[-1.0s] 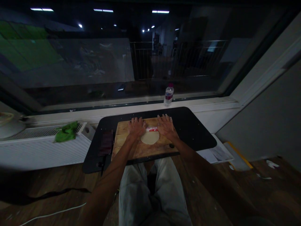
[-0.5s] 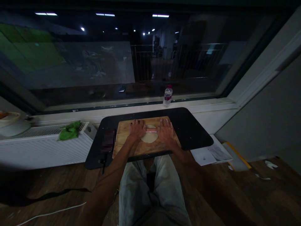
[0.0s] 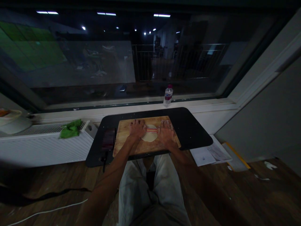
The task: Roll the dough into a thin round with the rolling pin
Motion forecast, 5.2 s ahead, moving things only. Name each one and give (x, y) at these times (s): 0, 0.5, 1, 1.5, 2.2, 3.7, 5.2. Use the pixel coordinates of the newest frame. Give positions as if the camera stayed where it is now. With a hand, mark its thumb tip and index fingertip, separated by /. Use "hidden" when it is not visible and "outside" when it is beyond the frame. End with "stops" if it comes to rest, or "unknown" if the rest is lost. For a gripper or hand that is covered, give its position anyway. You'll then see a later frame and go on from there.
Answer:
right hand: (160, 127)/(162, 121) (158, 123)/(158, 117) (158, 123)/(158, 117) (159, 126)/(161, 119) (157, 123)/(159, 116) (157, 127)/(158, 122) (156, 123)/(155, 118)

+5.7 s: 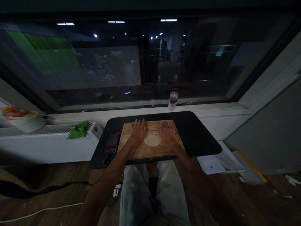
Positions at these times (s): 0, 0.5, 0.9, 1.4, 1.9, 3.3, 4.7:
thin wooden rolling pin with red and white label: (153, 131) (153, 133) (153, 134) (153, 131) (152, 131) (157, 121) (153, 133)
left hand: (144, 126)/(144, 119) (145, 128)/(145, 121) (145, 131)/(145, 127) (144, 129)/(144, 124) (145, 127)/(144, 122) (158, 142)/(151, 130) (141, 129)/(146, 124)

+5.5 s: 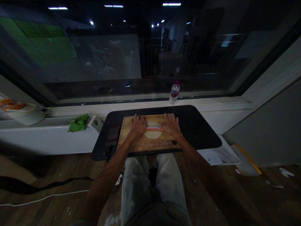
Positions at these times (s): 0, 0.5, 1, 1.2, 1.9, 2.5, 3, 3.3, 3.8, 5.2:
thin wooden rolling pin with red and white label: (154, 127) (154, 132) (154, 133) (155, 134) (154, 135) (153, 131) (153, 127) (153, 123) (153, 123) (153, 132)
left hand: (144, 121)/(144, 117) (144, 126)/(143, 122) (143, 129)/(143, 124) (144, 131)/(143, 125) (144, 133)/(143, 127) (144, 126)/(144, 122) (144, 116)/(143, 112) (143, 110)/(143, 108) (143, 111)/(143, 109) (143, 130)/(143, 126)
right hand: (163, 122)/(165, 114) (164, 127)/(165, 120) (164, 129)/(164, 123) (164, 130)/(164, 124) (165, 132)/(164, 126) (163, 124)/(164, 119) (161, 114)/(161, 113) (161, 109)/(160, 110) (158, 110)/(159, 111) (161, 130)/(162, 124)

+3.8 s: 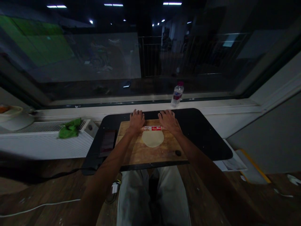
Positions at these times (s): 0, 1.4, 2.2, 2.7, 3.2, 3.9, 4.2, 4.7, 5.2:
thin wooden rolling pin with red and white label: (153, 128) (153, 139) (153, 143) (152, 138) (153, 134) (152, 129) (152, 129) (152, 131) (152, 131)
left hand: (143, 114)/(142, 112) (142, 137)/(143, 131) (142, 140)/(143, 134) (143, 133)/(143, 129) (143, 125)/(143, 122) (143, 117)/(142, 116) (143, 117)/(141, 117) (146, 118)/(143, 118) (148, 117)/(144, 118)
right hand: (159, 114)/(160, 114) (162, 137)/(164, 129) (162, 142)/(165, 133) (162, 133)/(165, 127) (160, 125)/(164, 113) (160, 115)/(165, 109) (161, 116)/(165, 111) (162, 124)/(164, 117) (160, 126)/(163, 120)

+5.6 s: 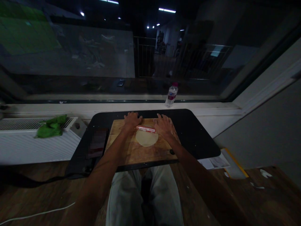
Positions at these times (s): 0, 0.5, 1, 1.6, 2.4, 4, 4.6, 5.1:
thin wooden rolling pin with red and white label: (147, 129) (148, 128) (147, 129) (146, 132) (147, 136) (143, 134) (142, 131) (144, 129)
left hand: (141, 116)/(138, 117) (139, 113)/(138, 114) (140, 119)/(137, 118) (137, 126)/(137, 125) (136, 133)/(137, 130) (133, 128)/(129, 125) (130, 122)/(129, 117) (132, 118)/(131, 119)
right hand: (156, 119)/(158, 114) (160, 116)/(160, 112) (158, 122)/(159, 117) (156, 127)/(157, 124) (157, 132)/(159, 128) (155, 129)/(156, 127) (153, 124)/(155, 121) (153, 121)/(155, 117)

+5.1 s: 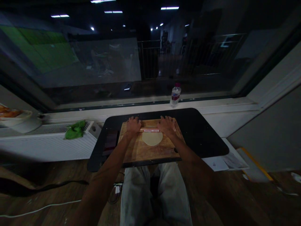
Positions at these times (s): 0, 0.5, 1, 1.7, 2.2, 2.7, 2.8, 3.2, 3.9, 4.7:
thin wooden rolling pin with red and white label: (150, 130) (150, 131) (149, 135) (151, 136) (152, 132) (152, 134) (153, 134) (153, 137) (153, 140) (153, 143)
left hand: (139, 120)/(138, 121) (140, 126)/(141, 124) unknown
right hand: (158, 122)/(161, 118) (158, 126)/(160, 121) (158, 131)/(161, 126) (159, 134)/(161, 128) (161, 127)/(161, 122) (164, 125)/(166, 118) (164, 127)/(166, 118) (165, 131)/(166, 125) (167, 136)/(168, 129) (167, 142)/(168, 133)

